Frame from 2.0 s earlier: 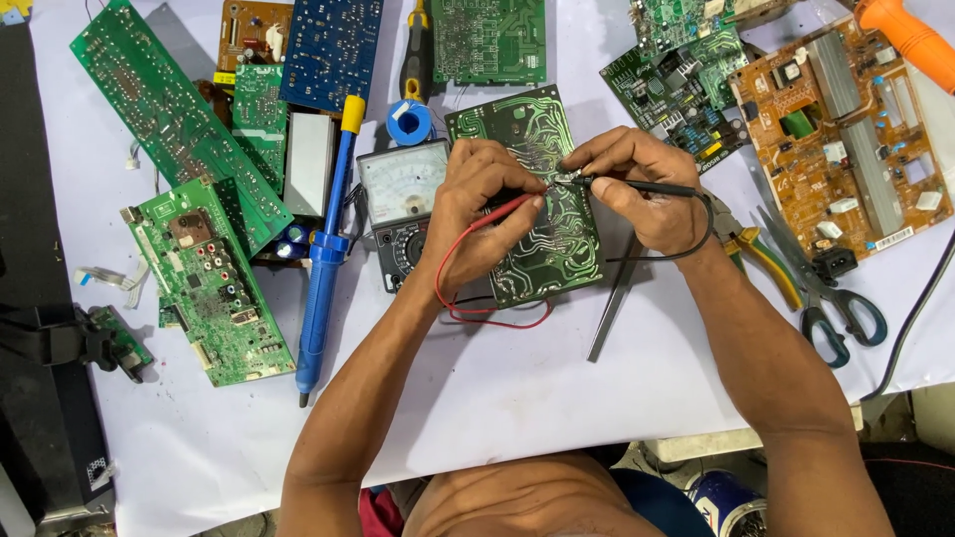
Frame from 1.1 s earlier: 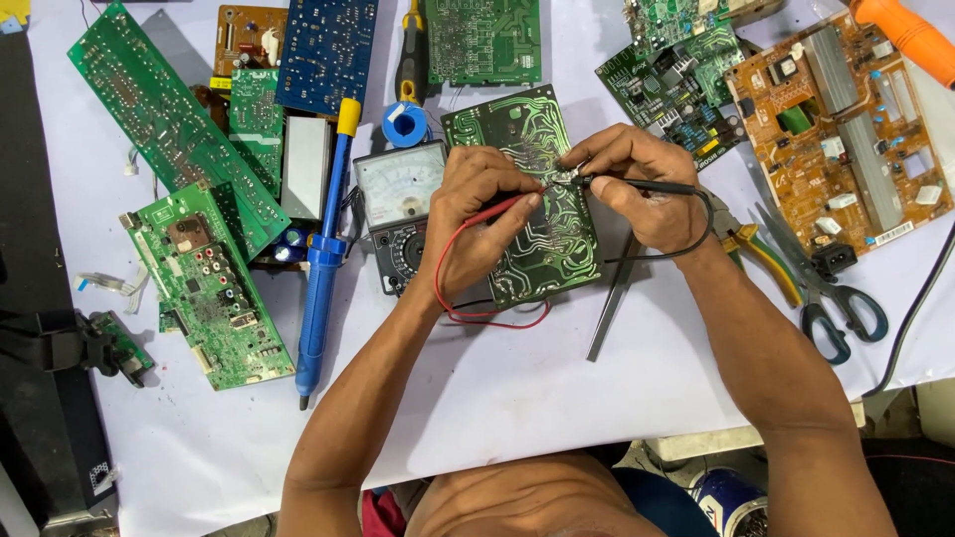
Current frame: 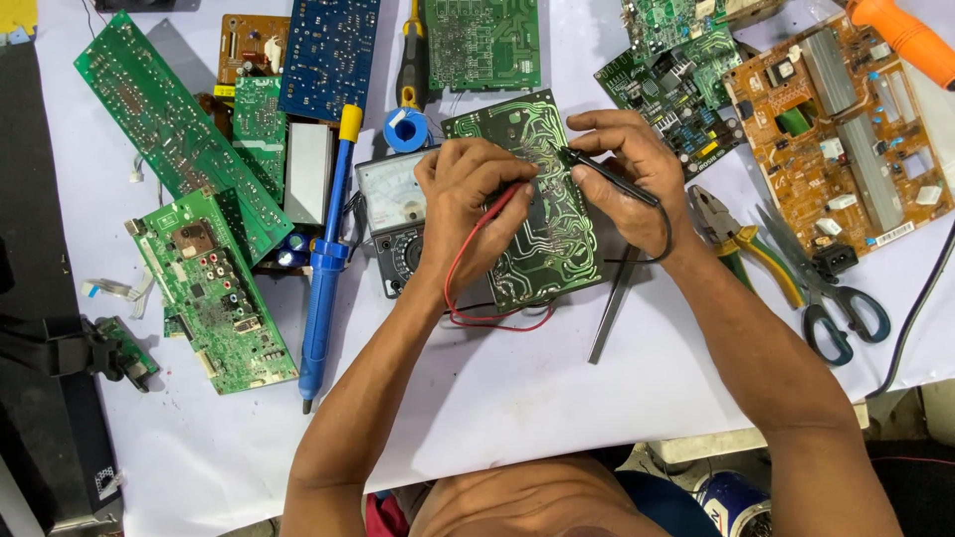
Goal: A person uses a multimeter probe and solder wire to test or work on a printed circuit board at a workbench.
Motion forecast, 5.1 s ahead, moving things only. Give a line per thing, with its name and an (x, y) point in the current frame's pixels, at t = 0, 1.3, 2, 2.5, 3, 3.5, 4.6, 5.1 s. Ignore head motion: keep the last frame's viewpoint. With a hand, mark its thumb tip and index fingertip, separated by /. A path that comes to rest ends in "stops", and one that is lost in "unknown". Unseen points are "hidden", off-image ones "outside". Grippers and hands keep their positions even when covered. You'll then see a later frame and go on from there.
black multimeter probe: (612, 178) (631, 171) (622, 168) (621, 169) (624, 174) stops
right hand: (578, 163)/(577, 143) (592, 164)/(588, 156) (587, 155)/(583, 145) (589, 156)/(582, 146) (586, 160)/(582, 150) (588, 162)/(582, 154) (590, 163)/(584, 157) (592, 171)/(584, 161)

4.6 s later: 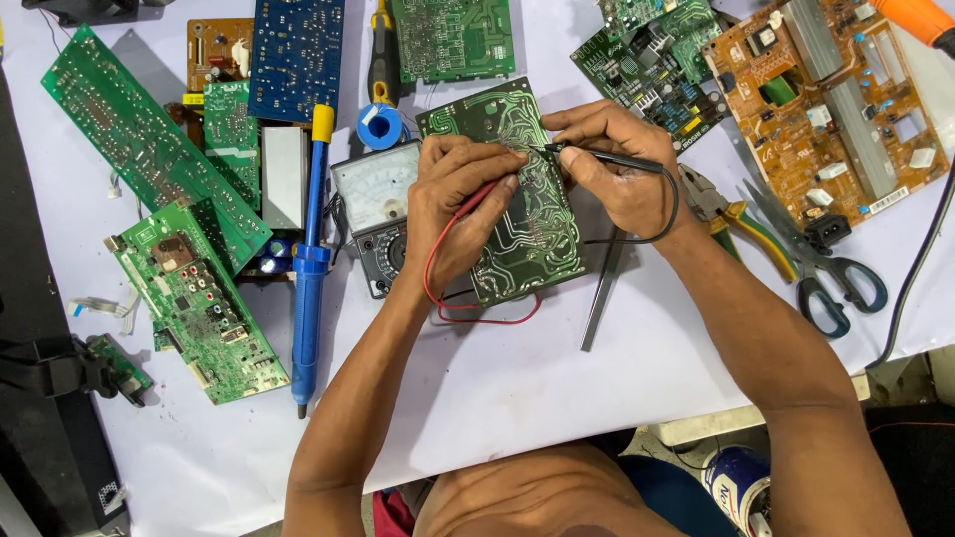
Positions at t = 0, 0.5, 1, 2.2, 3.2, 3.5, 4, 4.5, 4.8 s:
red multimeter probe: (479, 197) (477, 195) (475, 197) (471, 208) (483, 220) (484, 223) (482, 219) stops
black multimeter probe: (606, 157) (610, 159) (606, 157) (611, 168) (601, 191) (605, 196) (607, 191) (611, 194) (613, 195)
left hand: (514, 177)/(525, 158) (513, 175)/(520, 161) (509, 172)/(519, 165) (504, 190)/(514, 188) (513, 199)/(520, 190) (510, 199)/(521, 192) (510, 193)/(520, 183) (516, 194)/(526, 182) (522, 194)/(532, 182)
right hand: (568, 147)/(562, 142) (569, 155)/(562, 146) (568, 154)/(561, 140) (567, 174)/(560, 165) (567, 178)/(559, 171) (569, 181)/(560, 173) (574, 177)/(569, 168) stops

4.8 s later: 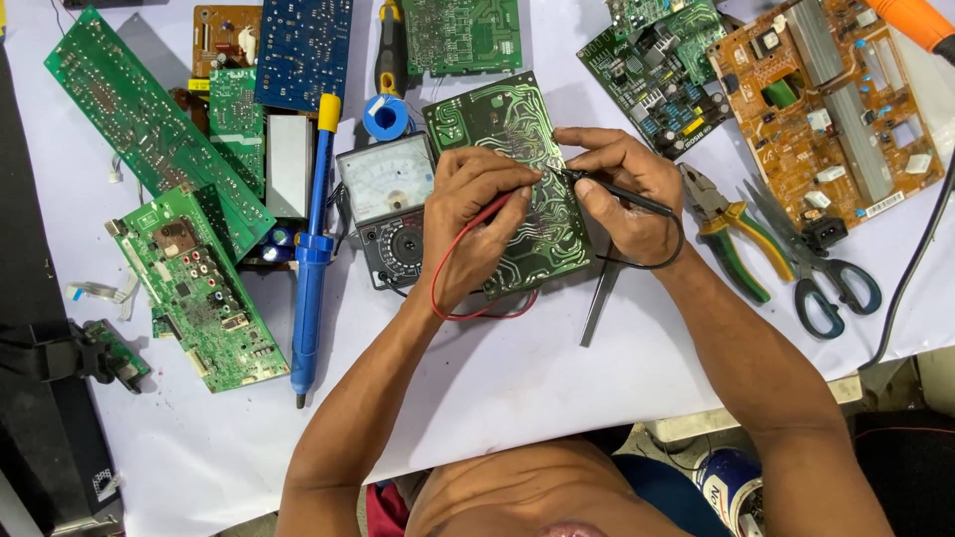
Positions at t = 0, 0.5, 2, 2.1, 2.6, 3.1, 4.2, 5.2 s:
red multimeter probe: (492, 207) (490, 206) (487, 219) (487, 222) (487, 214) (487, 200) (481, 204) (479, 193)
black multimeter probe: (616, 191) (622, 194) (627, 181) (627, 180) (625, 183) (610, 198) (594, 202) (595, 163)
left hand: (527, 187)/(537, 176) (522, 187)/(532, 175) (525, 203)/(537, 194) (525, 208)/(536, 200) (523, 197)/(533, 187) (518, 185)/(524, 167) (516, 183)/(525, 165) (514, 171)/(520, 157)
right hand: (582, 177)/(575, 168) (581, 183)/(580, 175) (592, 188)/(585, 182) (591, 187)/(584, 182) (585, 182)/(582, 167) (574, 181)/(575, 164) (562, 186)/(559, 164) (556, 149)/(554, 132)

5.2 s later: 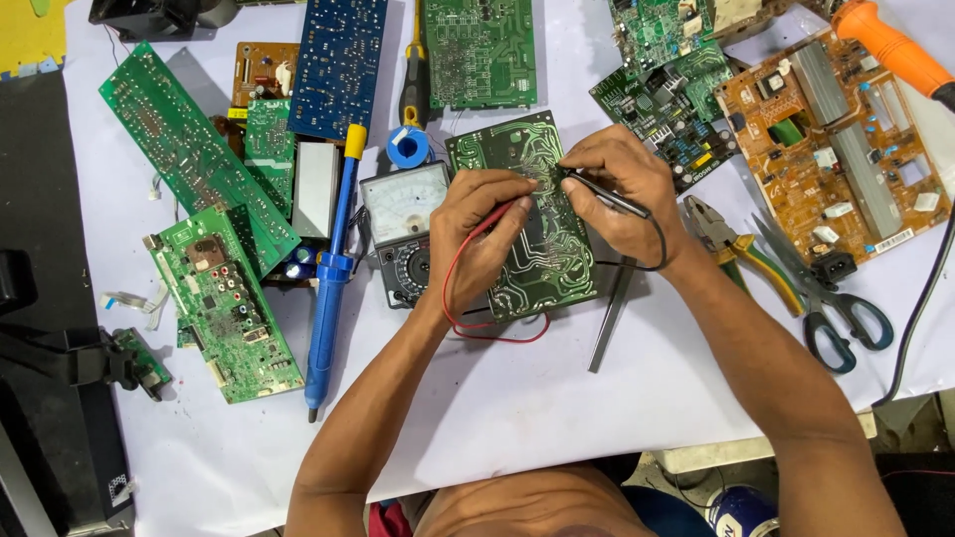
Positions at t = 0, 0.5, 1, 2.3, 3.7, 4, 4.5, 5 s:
red multimeter probe: (492, 218) (496, 200) (504, 221) (503, 233) stops
black multimeter probe: (604, 192) (616, 195) (645, 191) (642, 197) (634, 196) stops
left hand: (526, 198)/(533, 185) (530, 186)/(536, 167) (540, 208)/(547, 197) (541, 218)/(552, 209) (540, 216)/(550, 208) (546, 224)/(553, 215) (538, 211)/(548, 201) (542, 221)/(551, 208)
right hand: (567, 178)/(565, 162) (574, 180)/(572, 167) (607, 195)/(598, 190) (603, 206)/(594, 195) (594, 200)/(589, 192) (599, 198)/(589, 184) (598, 209)/(594, 199) (596, 208)/(589, 197)

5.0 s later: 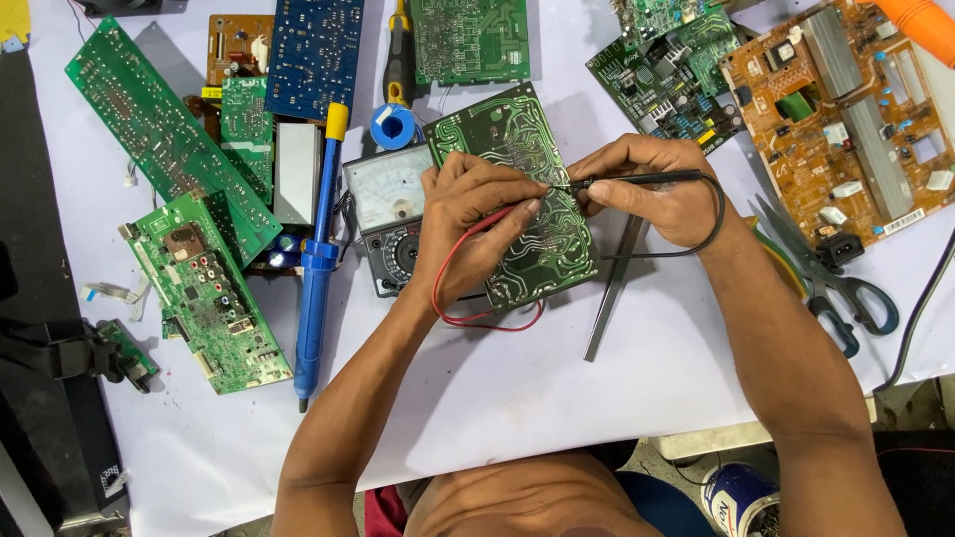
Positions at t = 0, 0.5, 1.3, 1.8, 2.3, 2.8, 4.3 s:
red multimeter probe: (494, 218) (496, 221) (514, 246) (510, 242) (511, 235) stops
left hand: (535, 204)/(545, 191) (540, 210)/(547, 198) (564, 224)/(571, 216) (560, 221)/(570, 216) (555, 216)/(565, 208) stops

